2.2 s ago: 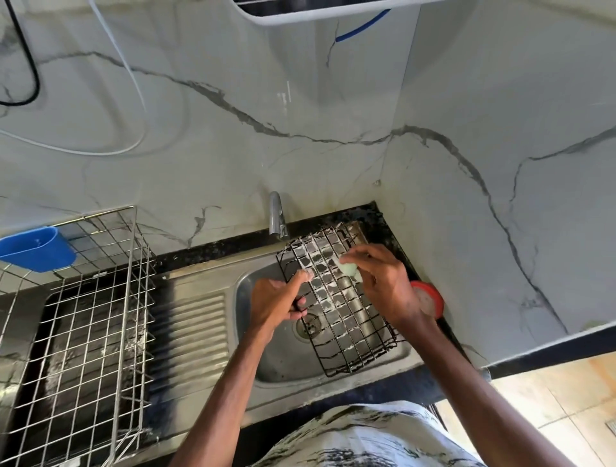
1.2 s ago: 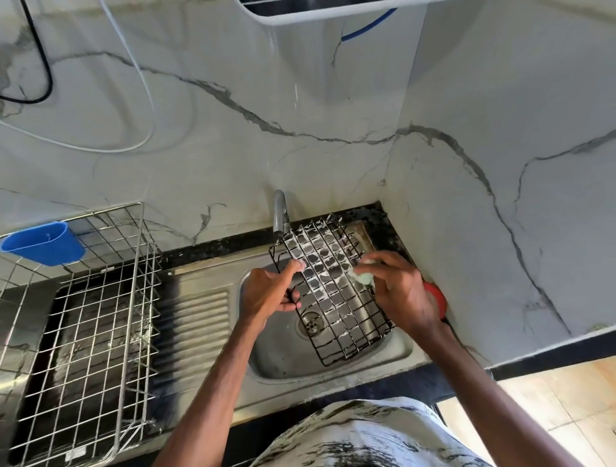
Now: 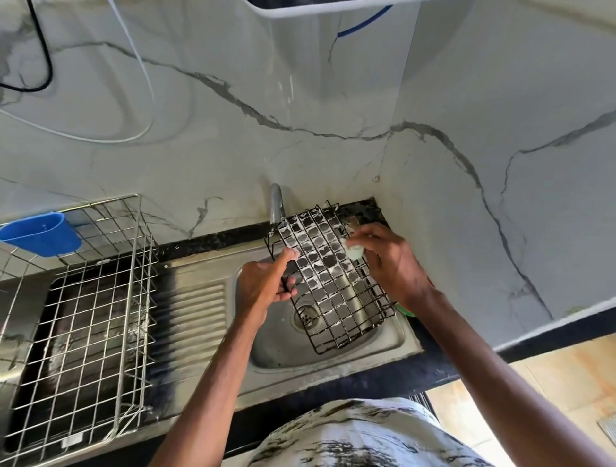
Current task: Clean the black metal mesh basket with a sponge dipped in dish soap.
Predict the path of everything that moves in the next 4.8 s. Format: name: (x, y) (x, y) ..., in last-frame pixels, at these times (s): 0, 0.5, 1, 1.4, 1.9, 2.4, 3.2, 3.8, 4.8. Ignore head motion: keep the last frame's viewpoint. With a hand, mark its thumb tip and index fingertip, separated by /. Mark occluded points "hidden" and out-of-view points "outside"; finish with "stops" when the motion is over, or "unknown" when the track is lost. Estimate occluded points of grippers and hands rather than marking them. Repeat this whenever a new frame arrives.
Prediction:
black metal mesh basket: (329, 277) (326, 279) (326, 274) (332, 268) (321, 259) (325, 259) (326, 255) (325, 258) (316, 262)
pale green sponge: (354, 250) (366, 295) (363, 276) (326, 302) (346, 322) (364, 290) (380, 277) (382, 289) (357, 243)
left hand: (298, 251)/(293, 264) (298, 253)/(295, 270) (296, 254)/(293, 270) (303, 251)/(298, 270) (290, 241)/(287, 262) (296, 244)/(294, 266) (294, 238)/(294, 259) (290, 243)/(291, 258) (291, 280)/(280, 271)
right hand: (371, 247)/(352, 244) (384, 310)/(365, 290) (387, 284)/(364, 268) (351, 311)/(320, 293) (367, 336)/(337, 325) (384, 302)/(358, 283) (395, 292)/(373, 278) (402, 290)/(380, 277) (371, 250)/(352, 231)

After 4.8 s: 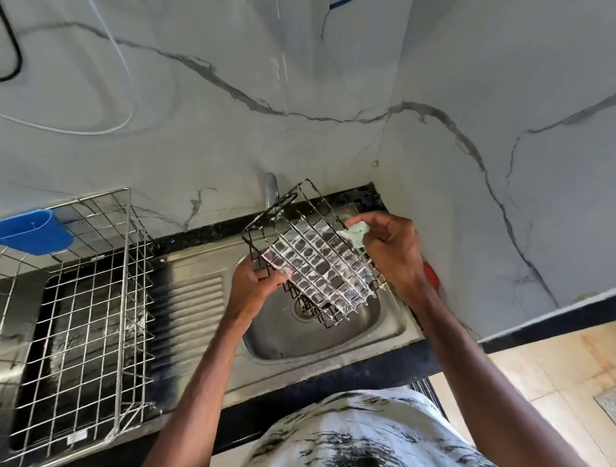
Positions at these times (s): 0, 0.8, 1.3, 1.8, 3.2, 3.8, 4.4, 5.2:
black metal mesh basket: (314, 254) (316, 269) (324, 286) (320, 288) (309, 272) (317, 267) (319, 256) (310, 256)
pale green sponge: (355, 234) (339, 239) (321, 267) (332, 251) (332, 235) (368, 224) (292, 253) (282, 268)
left hand: (288, 273)/(277, 264) (294, 316)/(284, 270) (307, 273)/(280, 269) (315, 288)/(290, 282) (297, 275)/(285, 275) (294, 274)/(285, 274) (286, 260)/(288, 269) (276, 258)/(283, 268)
right hand: (370, 241)/(350, 221) (344, 243)/(330, 232) (328, 270)/(313, 261) (340, 245)/(322, 236) (349, 237)/(327, 230) (385, 232)/(362, 218) (315, 261)/(288, 251) (305, 281)/(282, 275)

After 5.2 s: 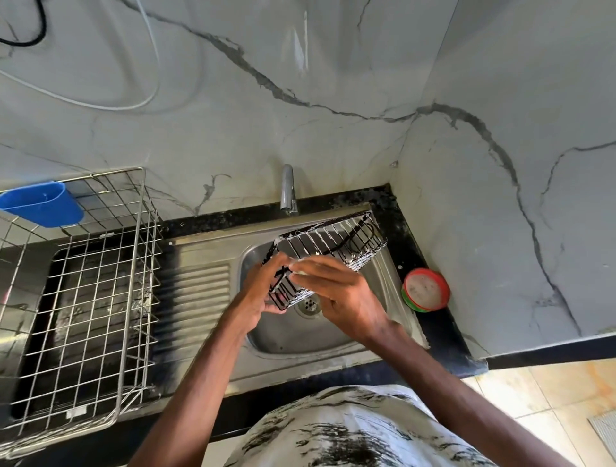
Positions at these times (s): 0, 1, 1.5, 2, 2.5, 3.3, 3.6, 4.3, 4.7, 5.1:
black metal mesh basket: (325, 256) (338, 264) (328, 259) (327, 267) (327, 266) (322, 250) (319, 251) (329, 262) (323, 263) (313, 263)
pale green sponge: (296, 267) (296, 252) (362, 238) (374, 242) (362, 237) (326, 248) (362, 229) (385, 234) (391, 240) (380, 235)
left hand: (290, 256)/(297, 266) (300, 260)/(303, 269) (300, 262)/(300, 266) (293, 270)/(291, 273) (292, 269)/(290, 271) (286, 259)/(300, 274) (286, 260)/(295, 272) (292, 268)/(292, 267) (276, 272)/(277, 272) (262, 282)/(268, 273)
right hand: (318, 282)/(297, 274) (323, 268)/(293, 252) (387, 255)/(364, 236) (402, 256)/(377, 237) (391, 251)/(365, 232) (346, 266)/(323, 251) (387, 238)/(363, 218) (398, 232)/(387, 220) (388, 236)/(385, 230) (380, 234)/(372, 229)

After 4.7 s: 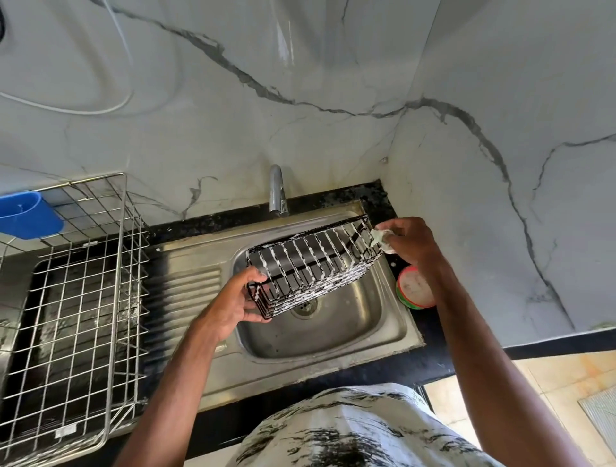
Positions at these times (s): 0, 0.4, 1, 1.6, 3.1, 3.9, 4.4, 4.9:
black metal mesh basket: (315, 267) (305, 267) (314, 278) (323, 290) (329, 290) (329, 296) (324, 291) (316, 288)
pale green sponge: (383, 240) (372, 236) (334, 247) (322, 281) (303, 266) (348, 247) (298, 269) (311, 279)
left hand: (266, 280)/(269, 277) (253, 290)/(259, 279) (259, 298)/(265, 303) (315, 280)/(299, 285) (319, 288)/(309, 290) (317, 300)/(315, 302) (314, 282)/(303, 290) (307, 282)/(299, 290)
right hand: (380, 236)/(377, 230) (372, 235)/(364, 229) (334, 247)/(329, 240) (323, 279)/(319, 261) (333, 271)/(306, 261) (373, 250)/(351, 235) (321, 281)/(299, 274) (336, 288)/(315, 278)

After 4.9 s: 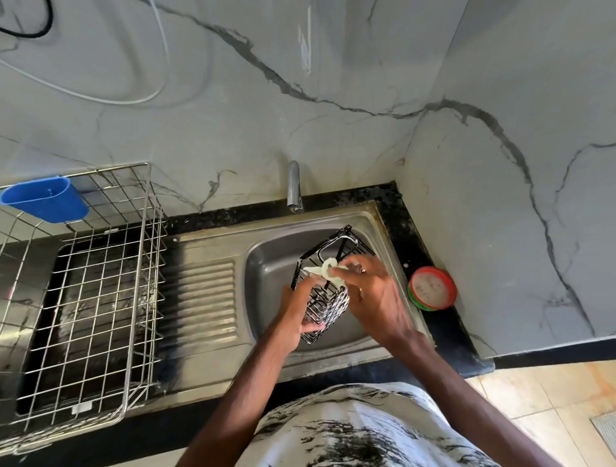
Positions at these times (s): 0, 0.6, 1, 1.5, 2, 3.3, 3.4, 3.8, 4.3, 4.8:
black metal mesh basket: (331, 282) (332, 287) (334, 291) (325, 287) (330, 284) (321, 277) (319, 275) (325, 277) (346, 277) (341, 276)
pale green sponge: (327, 272) (311, 278) (308, 267) (346, 256) (358, 238) (371, 262) (369, 260) (358, 253) (346, 254) (344, 244)
left hand: (324, 274)/(313, 284) (311, 274)/(311, 284) (320, 283)/(311, 288) (310, 285)/(315, 296) (313, 283)/(313, 299) (293, 285)/(299, 285) (286, 286)/(297, 282) (283, 279)/(294, 275) (330, 275)/(302, 266) (322, 271)/(316, 286)
right hand: (352, 282)/(332, 271) (336, 291)/(310, 282) (327, 266)/(309, 259) (364, 262)/(346, 254) (373, 243)/(359, 227) (374, 269)/(367, 252) (372, 268)/(364, 250) (359, 264)/(349, 242) (351, 267)/(343, 245) (364, 259)/(339, 238)

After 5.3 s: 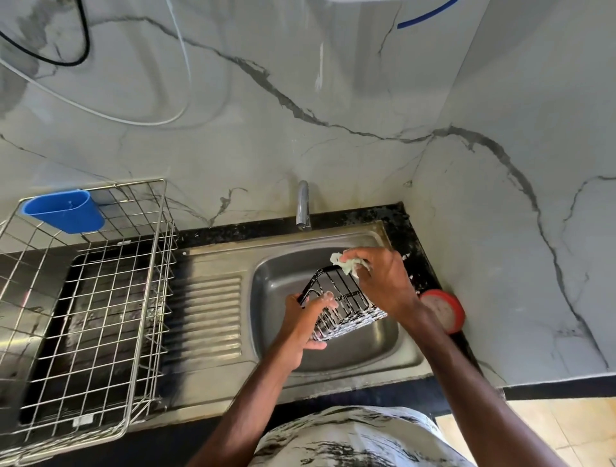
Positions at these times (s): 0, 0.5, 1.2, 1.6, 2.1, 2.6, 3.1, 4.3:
black metal mesh basket: (346, 299) (346, 299) (350, 297) (352, 299) (353, 298) (348, 295) (345, 286) (338, 283)
pale green sponge: (349, 264) (363, 262) (376, 263) (343, 271) (340, 263) (387, 261) (341, 269) (344, 282)
left hand: (336, 289)/(328, 303) (329, 291)/(325, 309) (333, 293)/(318, 300) (334, 293)/(311, 299) (327, 290)/(324, 304) (317, 288)/(322, 304) (313, 281)/(320, 295) (314, 288)/(313, 291)
right hand: (361, 265)/(345, 254) (386, 274)/(366, 259) (395, 270)/(373, 253) (357, 272)/(334, 261) (362, 278)/(337, 263) (407, 272)/(386, 255) (363, 281)/(335, 274) (379, 290)/(353, 274)

